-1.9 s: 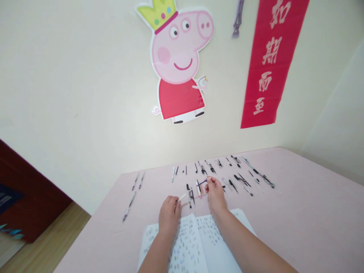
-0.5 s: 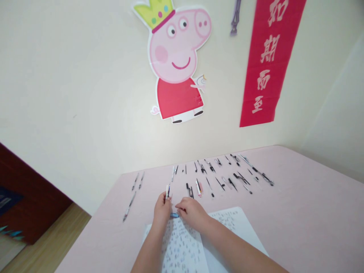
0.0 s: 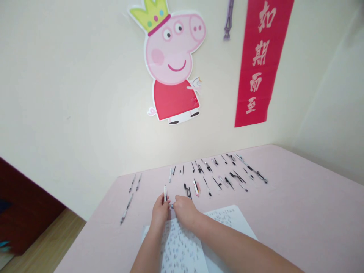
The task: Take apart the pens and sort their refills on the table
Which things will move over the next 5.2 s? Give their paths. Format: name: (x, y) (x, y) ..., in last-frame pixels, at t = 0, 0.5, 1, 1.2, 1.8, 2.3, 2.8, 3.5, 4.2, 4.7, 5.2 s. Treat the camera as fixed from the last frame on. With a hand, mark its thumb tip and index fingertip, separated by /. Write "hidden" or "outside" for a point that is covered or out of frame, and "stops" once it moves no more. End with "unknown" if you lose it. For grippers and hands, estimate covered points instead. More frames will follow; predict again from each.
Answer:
light blue pen cap: (172, 206) hidden hidden hidden (179, 191) hidden hidden (179, 191) stops
right hand: (178, 207)/(176, 210) (182, 192)/(181, 194) (181, 191)/(180, 192) (178, 191)/(177, 193) (185, 190)/(183, 193) (182, 190)/(180, 192) (180, 189)/(179, 190) (190, 206)/(189, 209) (193, 206)/(189, 201) (190, 208)/(187, 199) (189, 208)/(187, 198)

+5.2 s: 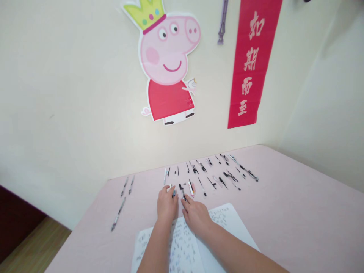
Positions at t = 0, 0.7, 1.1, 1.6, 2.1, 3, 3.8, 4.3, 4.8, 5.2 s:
white pen barrel: (171, 188) hidden hidden hidden hidden (171, 190) (170, 196) stops
clear gel pen barrel: (118, 214) (118, 214) (118, 214) (118, 214) (118, 214) (118, 214) (118, 214) (118, 214) (114, 218) (165, 204)
left hand: (175, 195)/(175, 187) (174, 197)/(175, 186) (175, 197)/(174, 186) (179, 197)/(177, 188) (179, 196)/(177, 188) (173, 192)/(173, 186) (171, 199)/(171, 193) (138, 197)/(136, 193) (126, 204)/(124, 205) (170, 188)/(170, 191)
right hand: (185, 209)/(182, 199) (188, 182)/(187, 184) (186, 185)/(184, 183) (182, 185)/(182, 186) (187, 193)/(186, 195) (184, 212)/(182, 210) (187, 217)/(185, 218) (188, 217)/(185, 219) (189, 217)/(184, 218) (188, 214)/(184, 215)

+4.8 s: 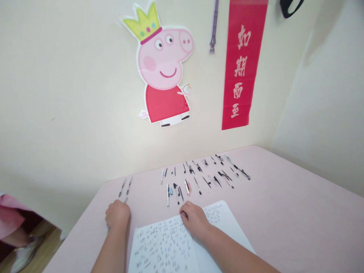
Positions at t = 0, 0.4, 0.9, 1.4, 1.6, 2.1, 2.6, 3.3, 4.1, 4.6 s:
clear gel pen barrel: (112, 218) (161, 202) (179, 205) (185, 201) (186, 199) (186, 199) (186, 200) (187, 197) stops
left hand: (124, 203)/(122, 205) (166, 187)/(166, 189) (181, 197)/(183, 198) (187, 205)/(185, 202) (184, 203)/(183, 206) (186, 201)/(185, 207) (184, 200)/(187, 209) (185, 203)/(185, 205) (182, 200)/(185, 202) (182, 200)/(184, 201)
right hand: (184, 214)/(180, 216) (183, 211)/(180, 212) (186, 197)/(185, 200) (190, 192)/(188, 193) (191, 191)/(188, 192) (191, 191)/(187, 192) (191, 191)/(187, 192) (192, 189)/(188, 190) (191, 190)/(188, 190) (190, 191)/(192, 195)

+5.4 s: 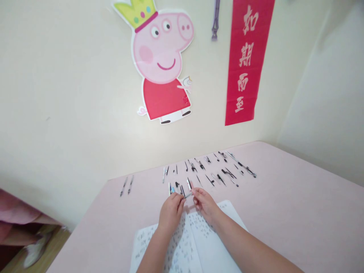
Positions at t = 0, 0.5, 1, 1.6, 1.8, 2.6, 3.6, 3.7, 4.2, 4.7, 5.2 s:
clear gel pen barrel: (189, 195) (190, 195) (190, 195) (195, 191) (196, 190) (196, 191) (192, 194) (193, 194) (188, 196) stops
black pen refill: hidden hidden hidden (186, 196) (186, 196) (183, 192) (182, 193) (182, 193) (180, 193) (183, 190) (172, 192)
left hand: (184, 200)/(186, 201) (183, 199)/(186, 201) (183, 200)/(186, 201) (182, 200)/(185, 200) (181, 200)/(184, 199) (184, 196)/(184, 194) (191, 201)/(186, 196) (190, 200)/(185, 196) (189, 198)/(183, 194) (183, 193)/(186, 197) (174, 191)/(175, 190)
right hand: (192, 191)/(192, 192) (192, 191)/(192, 193) (192, 191)/(192, 192) (198, 186)/(197, 189) (200, 185)/(200, 188) (200, 184)/(199, 188) (196, 187)/(193, 191) (198, 186)/(195, 190) (186, 198)/(186, 198) (193, 190)/(192, 194) (191, 193)/(191, 194)

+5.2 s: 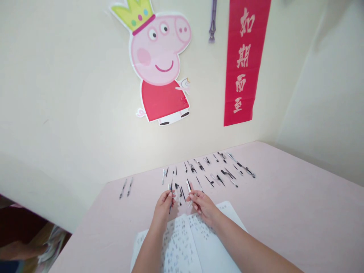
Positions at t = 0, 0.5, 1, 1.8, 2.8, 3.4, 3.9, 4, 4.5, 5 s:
clear gel pen barrel: (190, 198) (168, 192) hidden hidden (158, 188) (157, 196) (156, 189) (155, 190) (145, 195) (159, 197)
black pen refill: (171, 194) (149, 191) (148, 191) (146, 191) (159, 186) (173, 186) (171, 188) (169, 190) (169, 191) (165, 191)
left hand: (173, 193)/(174, 192) (151, 194)/(152, 193) unknown
right hand: (190, 195)/(190, 195) (163, 196)/(163, 196) (156, 187)/(155, 187) (154, 185)/(154, 185) (155, 186)/(157, 190) (168, 181)/(168, 184) (167, 186)/(166, 188) (164, 189)/(164, 191) (163, 194)/(161, 193) (161, 194)/(160, 196)

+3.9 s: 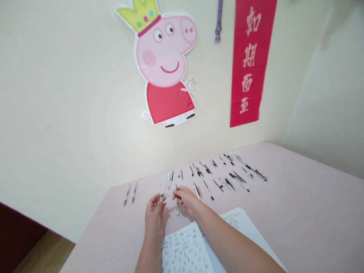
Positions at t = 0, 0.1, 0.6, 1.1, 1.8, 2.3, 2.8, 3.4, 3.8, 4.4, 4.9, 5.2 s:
clear gel pen barrel: (164, 196) (163, 196) (153, 202) (167, 203) (165, 206) (168, 204) (157, 185) (158, 183) (154, 184) (162, 184) stops
black pen refill: (179, 193) (177, 196) (177, 197) (173, 197) (168, 201) (171, 192) (174, 189) (175, 187) (174, 187) (174, 187) (172, 188) (162, 188)
left hand: (163, 199)/(158, 196) (162, 199)/(157, 197) (153, 201)/(150, 200) (169, 202)/(169, 200) (168, 204)/(167, 200) (169, 205)/(168, 200) (160, 186)/(160, 183) (160, 184)/(158, 178) (157, 184)/(155, 180) (158, 191)/(159, 184) (174, 189)/(176, 190) (161, 182)/(162, 185)
right hand: (174, 191)/(174, 194) (172, 195)/(172, 197) (171, 200)/(169, 199) (168, 200)/(167, 203) (168, 204)/(167, 203) (174, 195)/(169, 195) (176, 191)/(170, 189) (177, 189)/(172, 187) (176, 190)/(174, 193) stops

